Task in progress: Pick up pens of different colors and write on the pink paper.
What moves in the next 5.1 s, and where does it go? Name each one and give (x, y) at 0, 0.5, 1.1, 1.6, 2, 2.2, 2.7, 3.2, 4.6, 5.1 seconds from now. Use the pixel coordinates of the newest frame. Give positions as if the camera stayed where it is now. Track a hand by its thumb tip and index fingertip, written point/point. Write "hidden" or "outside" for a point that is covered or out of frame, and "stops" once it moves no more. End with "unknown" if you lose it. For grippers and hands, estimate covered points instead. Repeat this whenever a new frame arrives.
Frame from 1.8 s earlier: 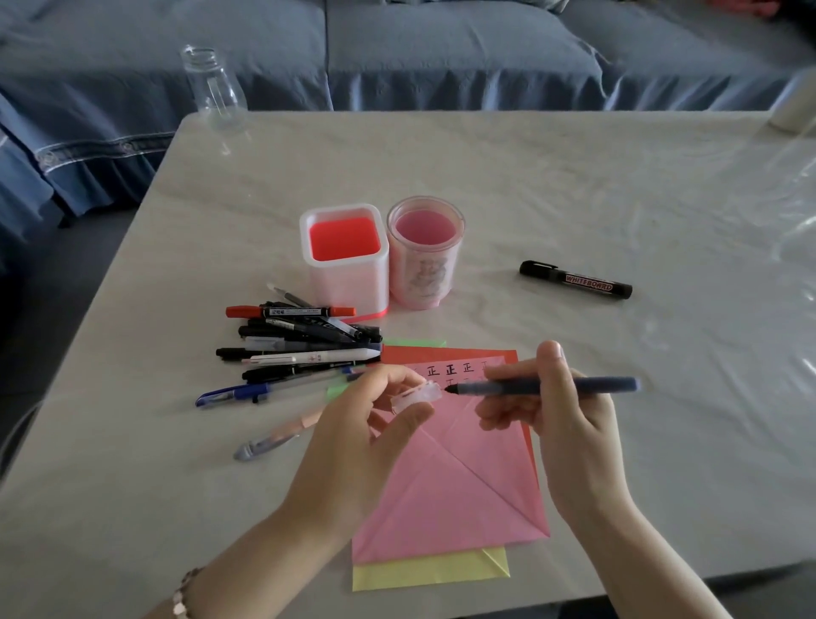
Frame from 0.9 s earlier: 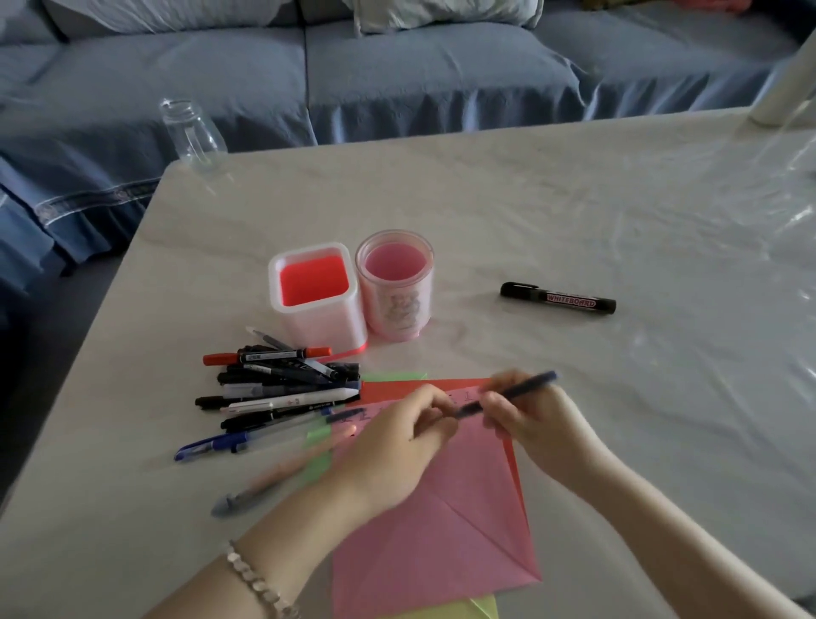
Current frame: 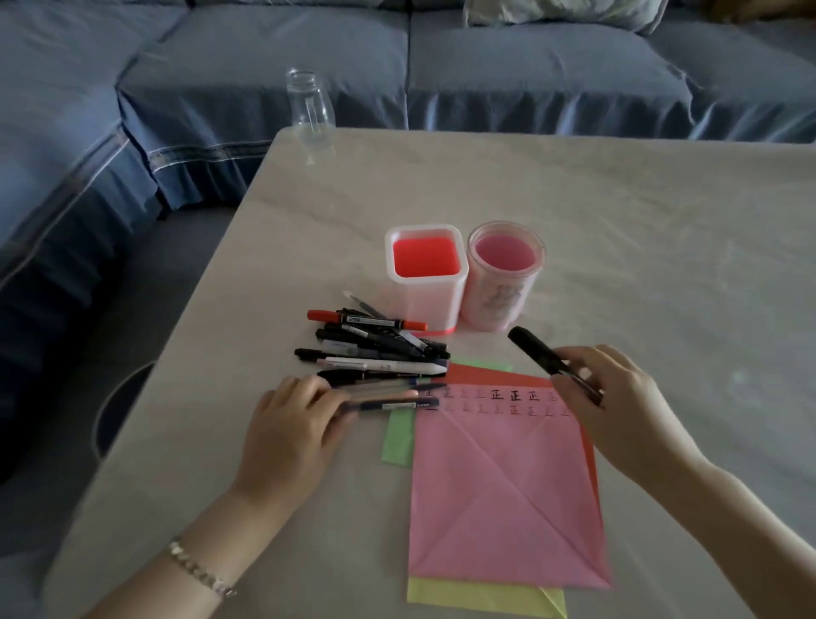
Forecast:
dark blue rollerball pen: (380, 405) (359, 415) stops
black whiteboard marker: (558, 366) (501, 407) (562, 427) (539, 470) (497, 493) (527, 486) (616, 440) (536, 415) stops
black marker cap: (528, 343) (458, 380) (448, 426) (438, 473) (350, 433) stops
pink paper sheet: (505, 482) (505, 482) (505, 482) (505, 482) (491, 481) (523, 476) (543, 480) stops
left hand: (348, 405)/(338, 399) (372, 421)/(370, 376) (522, 449)/(527, 436) (503, 482)/(513, 475) (350, 452)/(372, 415) (409, 463)/(428, 421) (467, 492)/(474, 463) stops
right hand: (551, 376)/(540, 351) (507, 422)/(506, 397) (481, 394)/(513, 433) (484, 454)/(505, 468) (484, 525)/(468, 461) (484, 499)/(497, 451) (600, 401)/(565, 387) (498, 392)/(507, 426) (501, 399)/(504, 427) (504, 399)/(508, 428)

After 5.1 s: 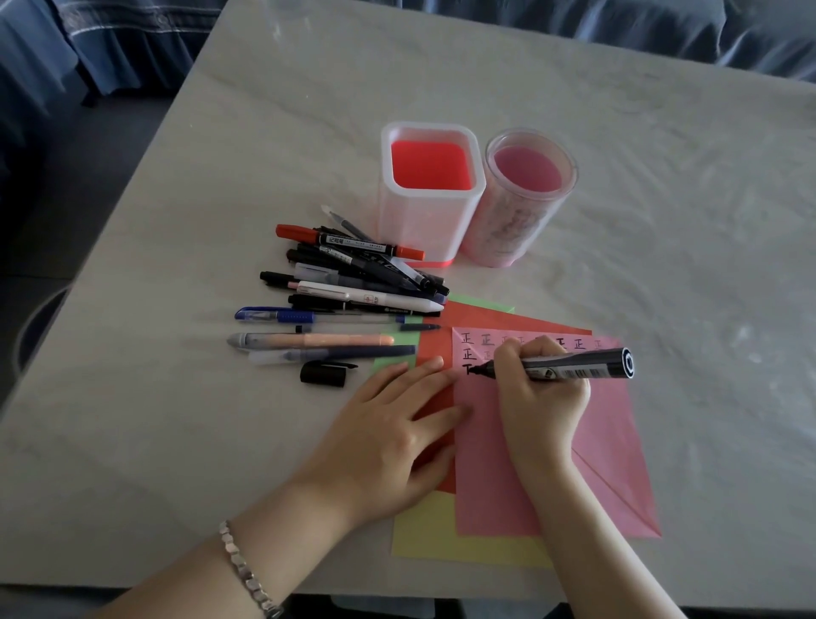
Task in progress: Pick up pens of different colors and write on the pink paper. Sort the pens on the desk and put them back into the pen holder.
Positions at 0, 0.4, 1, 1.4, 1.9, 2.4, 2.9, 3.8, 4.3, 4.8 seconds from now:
black whiteboard marker: (555, 366) (555, 368) (557, 365) (598, 375) (622, 397) (712, 382) (676, 379) outside (562, 196) (576, 182)
black marker cap: (324, 374) (324, 374) (324, 374) (324, 374) (305, 390) (418, 351) (496, 372) outside (577, 188) (596, 186)
left hand: (452, 442)/(464, 412) (453, 444)/(464, 414) (452, 442)/(464, 413) (417, 411)/(425, 388) (306, 417)/(305, 395) (452, 367)/(442, 334) (530, 386)/(549, 369) (548, 224)/(510, 148) (548, 233)/(537, 133) (327, 373)/(307, 335)
right hand: (511, 345)/(510, 377) (510, 350)/(510, 380) (515, 349)/(523, 384) (543, 338)/(545, 358) (545, 361)/(554, 393) (718, 320)/(613, 356) (607, 335)/(564, 387) (728, 137)/outside (547, 200)/(556, 158) (342, 383)/(346, 337)

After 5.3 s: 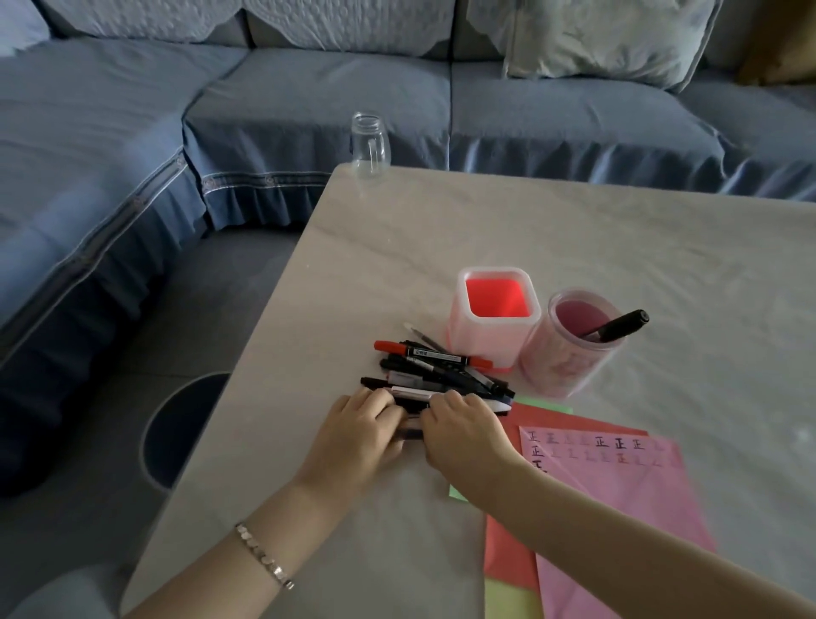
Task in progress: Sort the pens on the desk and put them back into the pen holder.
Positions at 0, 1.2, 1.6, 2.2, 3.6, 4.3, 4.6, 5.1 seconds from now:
dark blue rollerball pen: (408, 434) (554, 338) (616, 250) hidden (530, 314) hidden hidden hidden
clear pen cap: hidden (549, 274) (639, 181) hidden (543, 306) hidden hidden hidden
peach pen with gray cap: hidden (537, 317) (603, 223) (506, 269) (511, 316) stops
thin clear pen with black ends: hidden (553, 435) (497, 229) (487, 281) stops
red twin-tip marker: (432, 355) (432, 355) (432, 355) (432, 355) (424, 374) (549, 390) (614, 383) (624, 287)
bunch of dark gel pens: hidden hidden hidden hidden (425, 348) (514, 415) (502, 401) (538, 408)
black twin-tip marker: hidden hidden hidden hidden hidden (515, 395) (507, 394) (541, 399)
left hand: (397, 436)/(393, 427) (526, 360)/(541, 350) (505, 194)/(508, 181) (495, 314)/(483, 274) (382, 384)/(384, 352) (543, 366)/(570, 380) (519, 347)/(541, 353) (543, 327)/(570, 353)
right hand: (446, 485)/(443, 458) (523, 353)/(521, 377) (564, 261)/(559, 286) (492, 289)/(490, 296) (444, 378)/(451, 369) (495, 398)/(496, 427) (589, 348)/(560, 354) (617, 287)/(619, 277)

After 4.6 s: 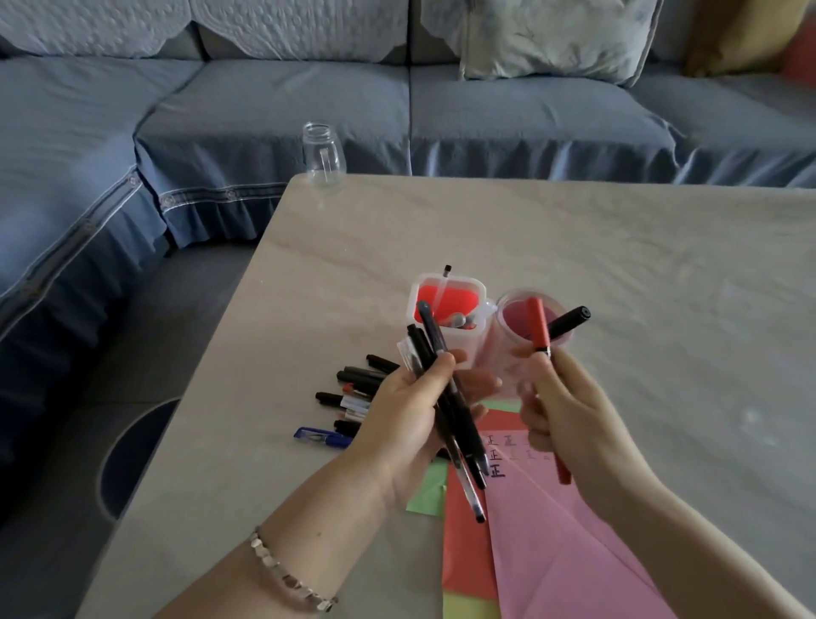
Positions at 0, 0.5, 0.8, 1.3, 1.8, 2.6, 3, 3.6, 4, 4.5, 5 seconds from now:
red twin-tip marker: (548, 383) (557, 285) (516, 296) stops
clear pen with blue cap: (342, 440) (342, 440) (342, 440) (342, 440) hidden hidden hidden (399, 369) (437, 370) (426, 369) (447, 362)
white retractable pen: (399, 418) (399, 418) (399, 418) (399, 418) (399, 418) (399, 432) (409, 432) (426, 432) (440, 433) (416, 432) (425, 426)
dark pen with frosted cap: (395, 413) (395, 413) (395, 413) (395, 413) (395, 413) hidden hidden (390, 399) (434, 440) (403, 427) (408, 427)
bunch of dark gel pens: (446, 408) (474, 414) (479, 411) (486, 397) (428, 247) (419, 309) stops
black twin-tip marker: (446, 402) (469, 407) (477, 404) (515, 379) (572, 308) (555, 329) stops
black twin-tip marker: (391, 439) (391, 439) (391, 439) (391, 439) (391, 439) (391, 439) (368, 441) (432, 433) (472, 431) (563, 335) (528, 321)
left hand: (458, 353)/(480, 357) (473, 332)/(498, 357) (485, 341)/(495, 345) (512, 347)/(532, 341) (448, 237)/(457, 236) (373, 404)/(374, 380) (354, 451)/(345, 430) (412, 384)/(437, 388) (452, 378)/(482, 401) (438, 366)/(456, 360) (456, 381)/(481, 361)
right hand: (526, 349)/(499, 356) (554, 285)/(553, 275) (535, 290)/(547, 250) (513, 335)/(509, 331) (590, 283)/(582, 256) (410, 436)/(408, 420) (407, 496)/(408, 451) (399, 428)/(407, 450) (438, 406)/(426, 460) (558, 308)/(542, 298) (532, 311)/(514, 302)

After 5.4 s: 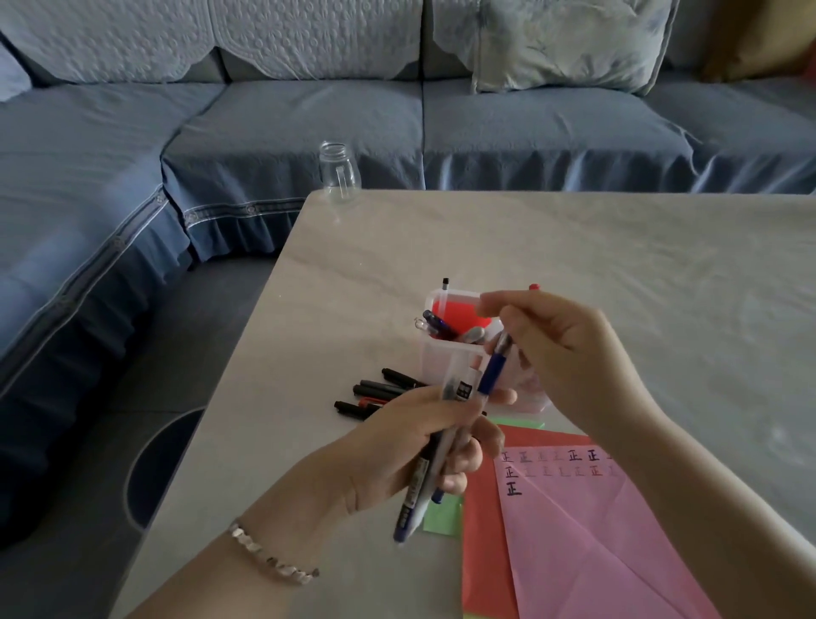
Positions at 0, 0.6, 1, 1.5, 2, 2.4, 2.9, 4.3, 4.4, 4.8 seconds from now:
clear pen with blue cap: (485, 389) (493, 360) (549, 249) (510, 294) (488, 320) stops
white retractable pen: (446, 440) (487, 347) (520, 268) (489, 309) (472, 332) stops
dark pen with frosted cap: (427, 453) (460, 372) (514, 251) (470, 319) hidden hidden hidden hidden hidden hidden
pair of black markers: (414, 390) (414, 390) (414, 390) (414, 390) (414, 390) (396, 395) (442, 404) (562, 309) (562, 306) hidden
black twin-tip marker: (361, 420) (361, 420) (361, 420) (361, 420) (375, 420) (372, 435) (394, 382) (449, 438) (448, 436) (485, 417)
red gel pen: (381, 410) (381, 410) (381, 410) (393, 410) (399, 410) (394, 426) (424, 379) (450, 429) (449, 428) (469, 408)
left hand: (499, 406)/(527, 400) (510, 401)/(508, 364) (433, 311)/(395, 255) (474, 359)/(445, 296) (383, 436)/(376, 411) (375, 424)/(378, 396) (385, 362)/(334, 321) (464, 359)/(482, 342) (460, 356)/(481, 345) (508, 369)/(506, 375)
right hand: (501, 306)/(470, 302) (452, 358)/(461, 352) (550, 257)/(555, 223) (460, 304)/(460, 310) (412, 418)/(409, 395) (427, 480)/(421, 444) (421, 409)/(418, 410) (541, 293)/(558, 304) (540, 295)/(559, 299) (506, 343)/(517, 326)

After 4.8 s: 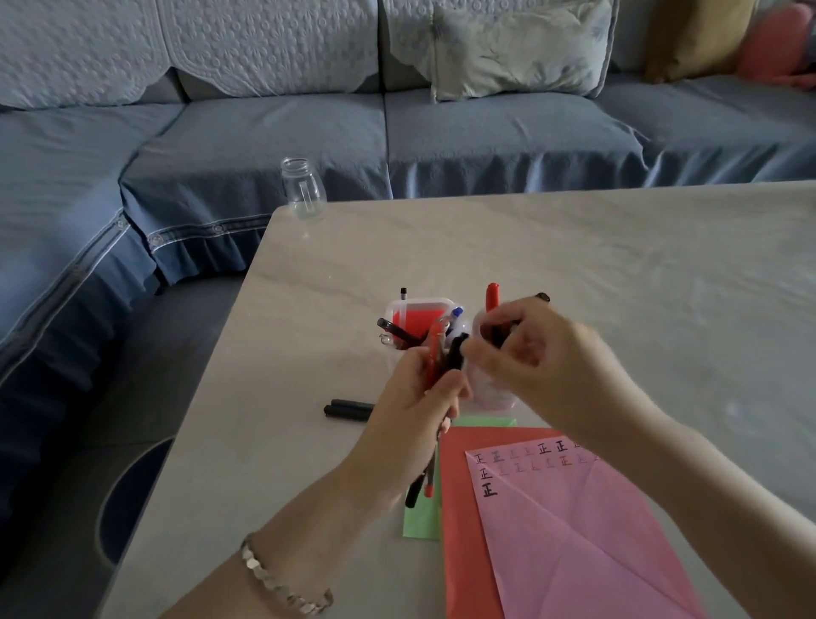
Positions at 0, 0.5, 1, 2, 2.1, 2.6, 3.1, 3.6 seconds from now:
black twin-tip marker: (436, 415) (550, 283) (517, 324) (544, 334) (544, 334) (544, 334) hidden hidden
red gel pen: (432, 408) (390, 313) (401, 323) (394, 326) (394, 326) (394, 326) hidden hidden
black gel pen with clear barrel: (351, 413) (351, 413) (351, 413) (333, 434) (331, 426) (364, 374) (404, 294) (392, 297)
dark gray pen: (357, 406) (357, 406) (357, 406) (347, 414) (356, 408) (443, 378) (572, 315) (502, 324)
left hand: (466, 367)/(465, 373) (390, 275)/(408, 268) (398, 309)/(406, 294) (319, 416)/(326, 407) (332, 404)/(332, 391) (379, 335)/(388, 343) (411, 298)/(400, 249) (392, 325)/(398, 305)
right hand: (459, 343)/(470, 325) (576, 246)/(565, 250) (511, 320)/(503, 315) (370, 421)/(359, 409) (373, 422)/(362, 416) (459, 384)/(441, 379) (560, 302)/(562, 314) (512, 325)/(510, 303)

